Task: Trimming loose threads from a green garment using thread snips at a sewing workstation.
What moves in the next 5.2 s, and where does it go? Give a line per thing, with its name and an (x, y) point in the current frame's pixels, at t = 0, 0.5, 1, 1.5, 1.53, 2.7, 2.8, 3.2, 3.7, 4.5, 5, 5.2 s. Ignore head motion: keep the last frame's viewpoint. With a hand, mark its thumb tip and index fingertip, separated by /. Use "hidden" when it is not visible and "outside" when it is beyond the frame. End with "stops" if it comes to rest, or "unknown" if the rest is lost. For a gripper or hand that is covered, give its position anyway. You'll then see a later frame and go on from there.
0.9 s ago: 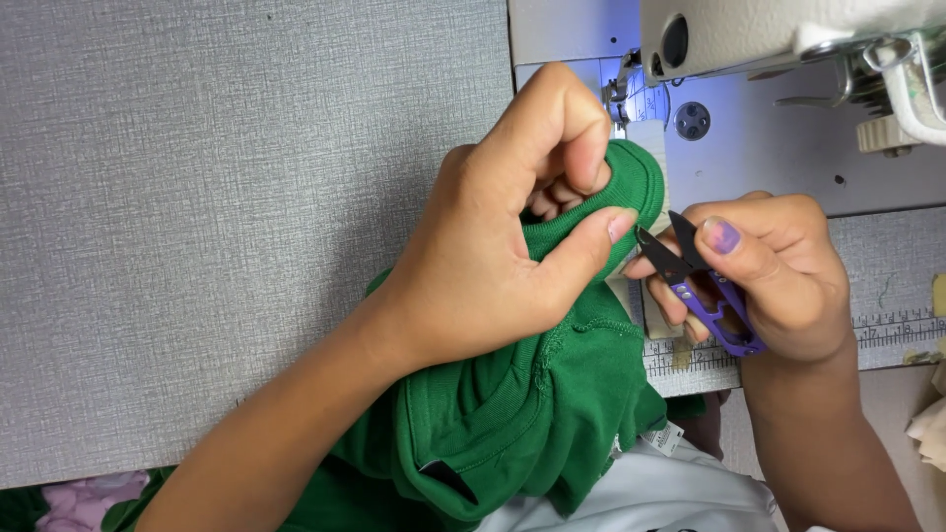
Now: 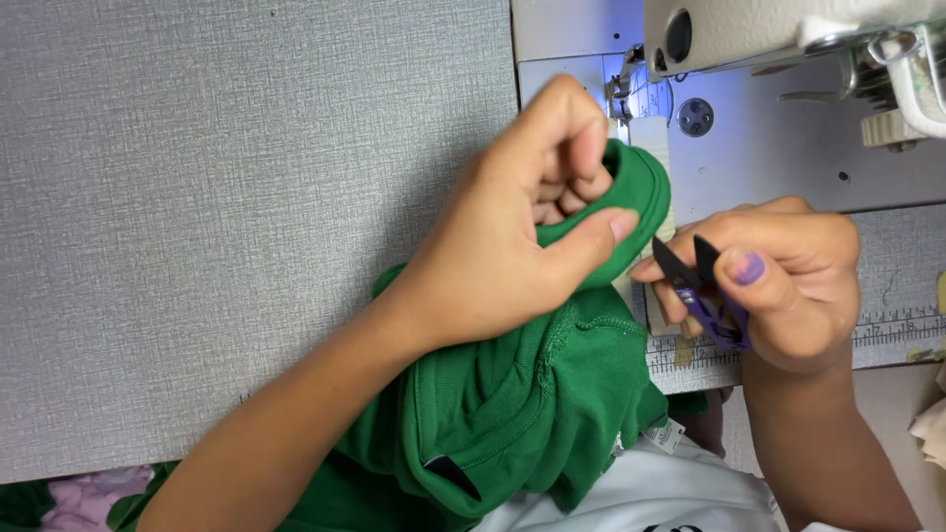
green garment: (535, 377) (530, 376) (529, 370) (519, 380) (520, 382) (515, 387) stops
purple thread snips: (704, 296) (702, 291) (704, 280) (687, 329) (682, 335) (685, 347) (682, 345) (688, 342) (691, 347) (684, 337) (686, 323) (695, 344)
left hand: (627, 225)/(579, 186) (624, 216)/(563, 175) (607, 231)/(590, 148) (575, 237)/(643, 140) (578, 237)/(640, 142) (594, 249)/(637, 170) (609, 248)/(631, 166) (600, 273)/(648, 157) (587, 252)/(647, 141) (597, 254)/(642, 130) (595, 245)/(630, 124) (594, 245)/(630, 115)
right hand: (720, 254)/(647, 266) (708, 243)/(642, 273) (711, 216)/(645, 248) (701, 274)/(623, 284) (696, 280)/(624, 281) (699, 282)/(613, 300) (695, 282)/(611, 298) (704, 281)/(637, 294) (707, 286)/(624, 297) (700, 272)/(624, 290) (702, 255)/(637, 279) (714, 280)/(631, 291)

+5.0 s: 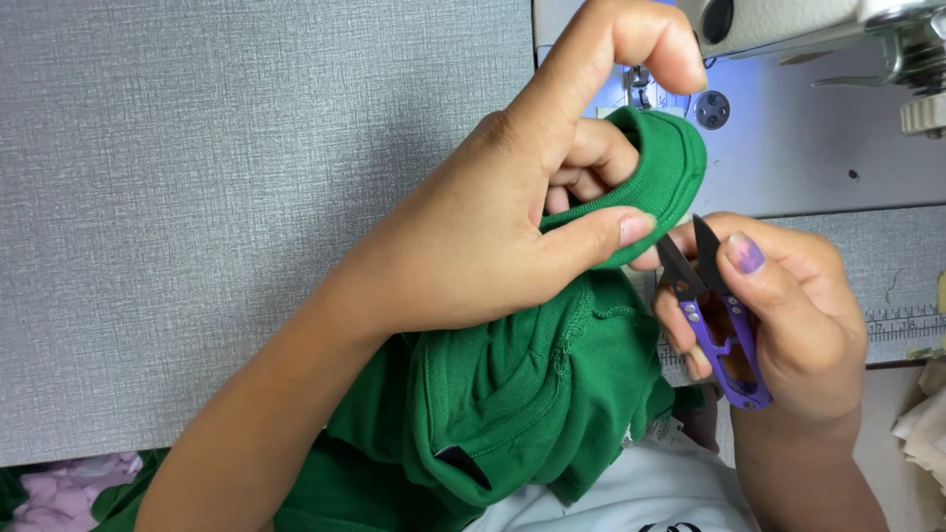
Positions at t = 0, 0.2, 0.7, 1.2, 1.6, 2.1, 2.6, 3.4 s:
green garment: (542, 362) (543, 363) (539, 366) (538, 365) (538, 365) (538, 366) (551, 363) (596, 349)
purple thread snips: (711, 310) (722, 332) (716, 332) (712, 331) (716, 328) (715, 327) (690, 311) (759, 261)
left hand: (630, 226)/(684, 97) (629, 227)/(685, 86) (640, 226)/(675, 76) (647, 220)/(650, 83) (645, 217)/(647, 89) (647, 220)/(645, 93) (658, 211)/(637, 105) (641, 161)/(612, 72)
right hand: (732, 241)/(659, 267) (746, 265)/(654, 279) (738, 267)/(652, 284) (736, 267)/(649, 280) (738, 262)/(649, 277) (736, 263)/(651, 274) (709, 280)/(662, 286) (791, 204)/(687, 223)

